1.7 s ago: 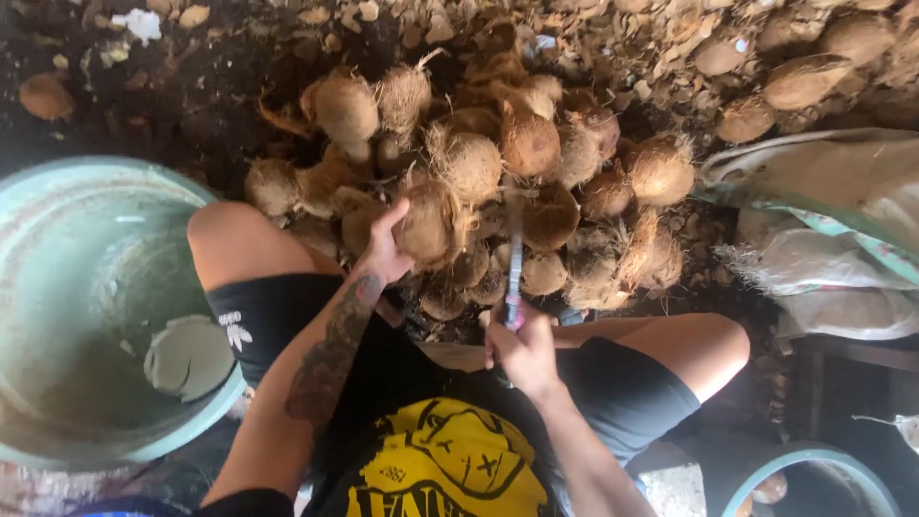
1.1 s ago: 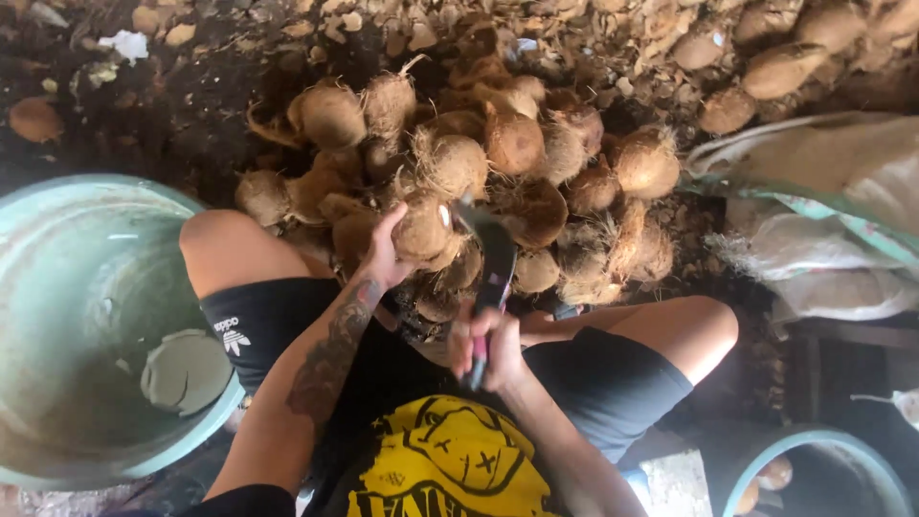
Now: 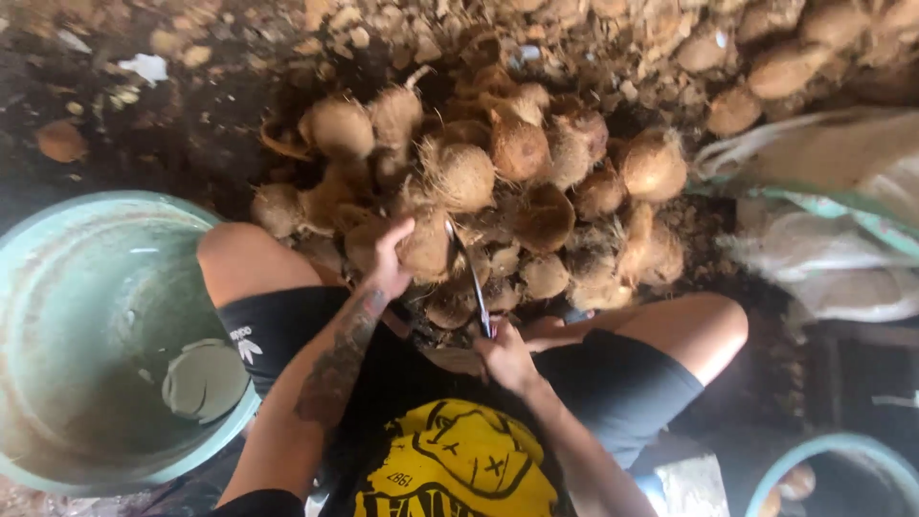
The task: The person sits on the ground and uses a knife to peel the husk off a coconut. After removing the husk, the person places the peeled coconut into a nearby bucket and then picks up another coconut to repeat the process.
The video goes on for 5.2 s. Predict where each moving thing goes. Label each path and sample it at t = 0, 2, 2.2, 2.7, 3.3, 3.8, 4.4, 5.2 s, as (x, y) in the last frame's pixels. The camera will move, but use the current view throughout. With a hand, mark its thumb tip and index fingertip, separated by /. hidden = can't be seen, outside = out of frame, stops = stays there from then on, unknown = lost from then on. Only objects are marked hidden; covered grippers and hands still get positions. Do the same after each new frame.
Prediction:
machete-style knife: (474, 287) (594, 385) (489, 298) (464, 297) (476, 300) (467, 309) (468, 286) (526, 273)
left hand: (415, 223)/(419, 218) (397, 200)/(417, 212) (387, 205)/(418, 213) (406, 204)/(418, 223) (379, 201)/(407, 202) (393, 208)/(414, 212) (398, 202)/(413, 217) (385, 210)/(403, 205)
right hand: (472, 348)/(475, 362) (505, 337)/(512, 338) (478, 343)/(479, 351) (472, 330)/(472, 330) (467, 342)/(471, 352) (471, 339)/(472, 336) (477, 329)/(471, 334) (487, 327)/(485, 333)

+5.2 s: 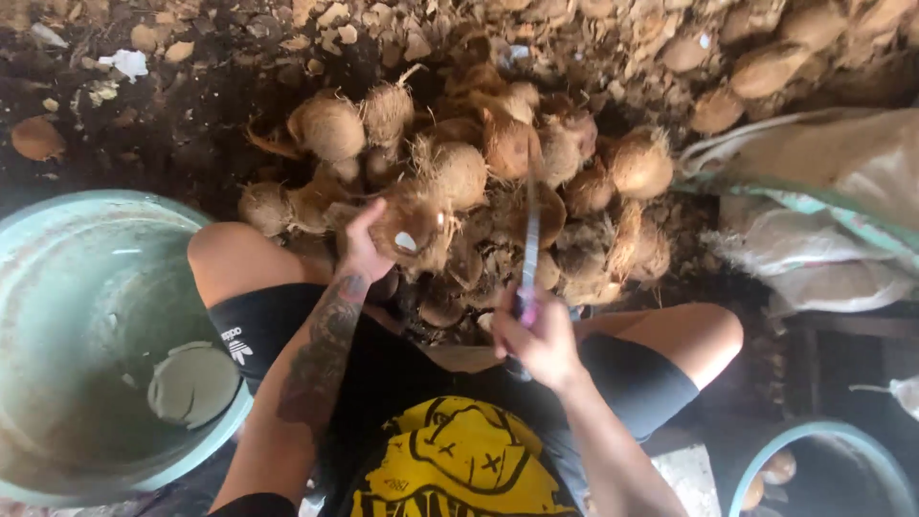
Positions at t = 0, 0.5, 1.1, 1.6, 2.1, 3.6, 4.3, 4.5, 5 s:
brown coconut: (409, 230) (420, 229) (416, 224) (418, 240) (425, 246) (420, 236) (423, 235) (416, 230) (419, 239)
machete-style knife: (530, 258) (497, 287) (503, 292) (471, 291) (556, 344) (596, 282) (622, 382) (485, 346) (529, 310)
left hand: (383, 201)/(401, 196) (397, 197)/(420, 198) (387, 205)/(408, 199) (401, 213)/(407, 215) (407, 212)/(421, 222) (395, 205)/(415, 205) (404, 209)/(421, 208) (394, 195)/(418, 197) (394, 208)/(409, 216)
right hand: (492, 314)/(491, 320) (485, 324)/(483, 336) (489, 333)/(486, 344) (466, 331)/(468, 338) (488, 335)/(493, 328) (506, 312)/(509, 325) (495, 331)/(498, 338) (459, 326)/(468, 325) (497, 314)/(489, 320)

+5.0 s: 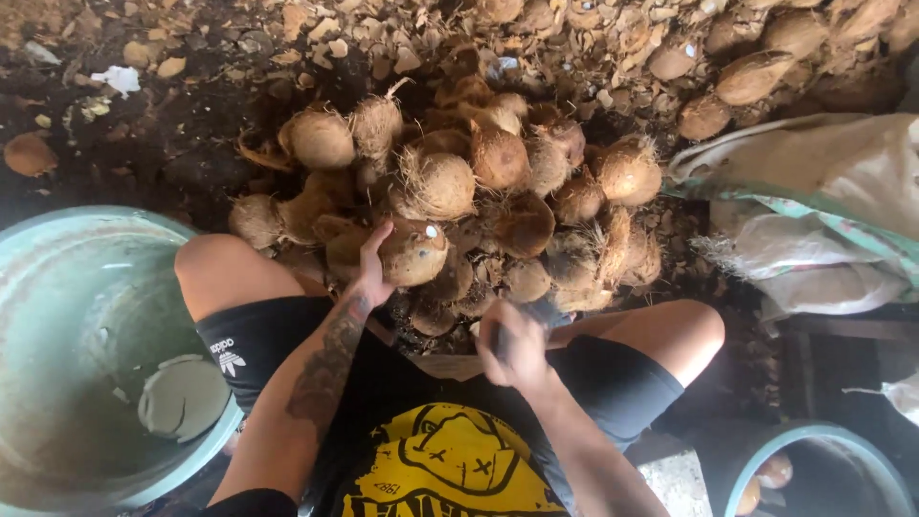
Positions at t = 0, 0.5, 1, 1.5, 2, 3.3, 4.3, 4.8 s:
brown coconut: (412, 253) (412, 257) (403, 236) (405, 243) (407, 236) (414, 248) (418, 248) (410, 242)
machete-style knife: (520, 323) (593, 329) (450, 289) (592, 287) (527, 270) (539, 268) (469, 292) (462, 291)
left hand: (387, 223)/(402, 230) (381, 220)/(398, 228) (366, 205)/(394, 207) (370, 212)/(395, 215) (375, 213)/(400, 216) (381, 216)/(407, 212) (396, 227)/(406, 225) (380, 216)/(401, 219)
right hand: (488, 327)/(480, 334) (494, 339)/(490, 349) (462, 352)/(463, 349) (472, 342)/(480, 348) (486, 334)/(493, 328) (496, 320)/(494, 327) (462, 350)/(463, 361) (467, 340)/(468, 340)

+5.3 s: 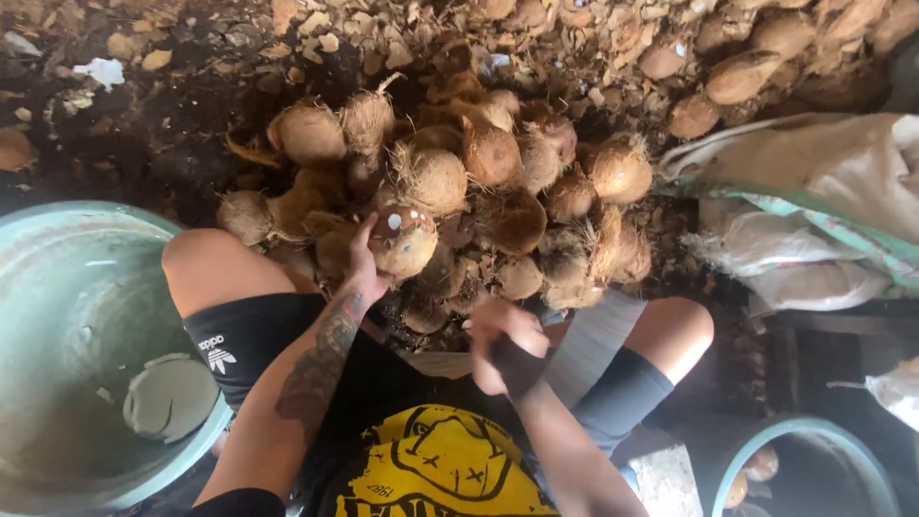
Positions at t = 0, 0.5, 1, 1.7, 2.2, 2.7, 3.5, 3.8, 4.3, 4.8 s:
brown coconut: (402, 240) (406, 239) (408, 236) (402, 246) (401, 213) (410, 242) (399, 230) (399, 239) (399, 246) (402, 248)
machete-style knife: (572, 356) (570, 318) (522, 274) (571, 316) (494, 273) (472, 318) (493, 273) (465, 300) (587, 363) (522, 278)
left hand: (375, 208)/(369, 243) (375, 206)/(379, 223) (377, 210)/(391, 220) (362, 193)/(392, 201) (332, 191)/(389, 181) (403, 215)/(409, 211) (361, 199)/(397, 197) (384, 214)/(393, 220) (376, 212)/(390, 219) (384, 214)/(391, 221)
right hand: (462, 320)/(467, 310) (473, 326)/(482, 341) (474, 331)/(477, 347) (479, 341)/(486, 351) (473, 305)/(467, 313) (457, 338)/(456, 348) (475, 317)/(470, 337) (463, 318)/(460, 322) (473, 325)/(480, 330) (468, 319)/(464, 318)

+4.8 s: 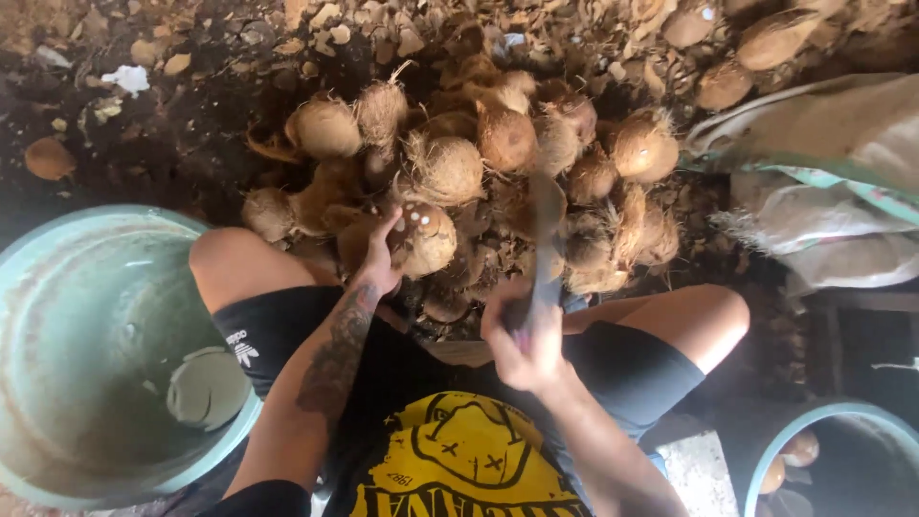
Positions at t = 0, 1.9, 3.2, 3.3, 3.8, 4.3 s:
machete-style knife: (541, 266) (484, 299) (485, 304) (484, 310) (461, 273) (467, 269)
left hand: (402, 206)/(409, 213) (385, 210)/(396, 213) (423, 212)/(423, 217) (416, 212)/(421, 215) (419, 215)/(421, 211) (412, 207)/(423, 208)
right hand: (488, 308)/(484, 308) (488, 345)/(489, 354) (469, 328)/(470, 329) (474, 336)/(475, 345) (486, 324)/(484, 312) (480, 321)/(483, 321)

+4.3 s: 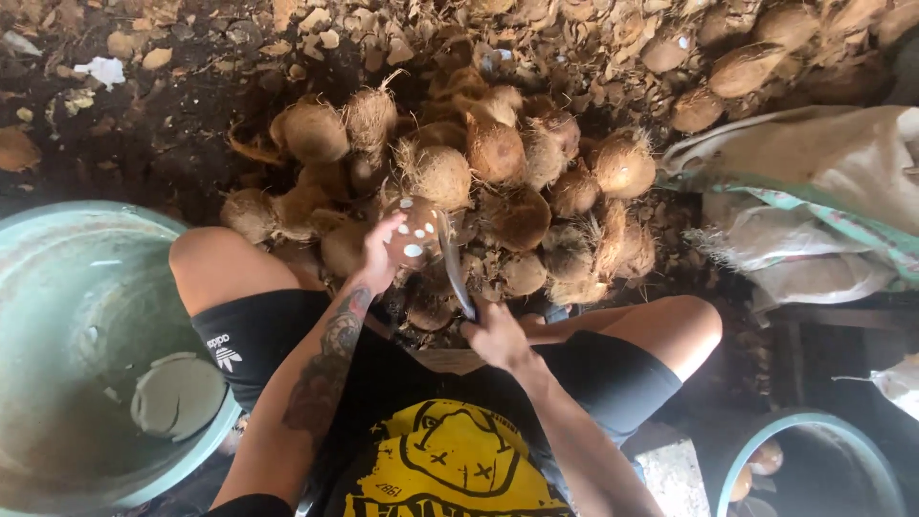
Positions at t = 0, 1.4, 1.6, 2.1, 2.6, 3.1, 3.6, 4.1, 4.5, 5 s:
brown coconut: (415, 233) (417, 230) (420, 239) (412, 229) (415, 226) (418, 242) (411, 236) (406, 249) (405, 227) (413, 248)
machete-style knife: (455, 273) (492, 281) (576, 262) (518, 248) (463, 279) (467, 292) (462, 287) (579, 367) (466, 296) (646, 369)
left hand: (402, 209)/(412, 210) (383, 198)/(403, 201) (402, 208)/(409, 220) (379, 202)/(399, 202) (385, 196)/(402, 202) (394, 194)/(406, 203) (384, 196)/(395, 200) (379, 211)/(399, 223) (374, 204)/(402, 206) (386, 221)/(397, 226)
right hand: (467, 325)/(470, 325) (478, 310)/(472, 335) (488, 303)/(488, 307) (487, 297)/(480, 311) (461, 334)/(463, 341) (458, 338)/(459, 343) (455, 333)/(460, 334) (479, 342)/(485, 348) (459, 342)/(467, 347) (489, 325)/(499, 341)

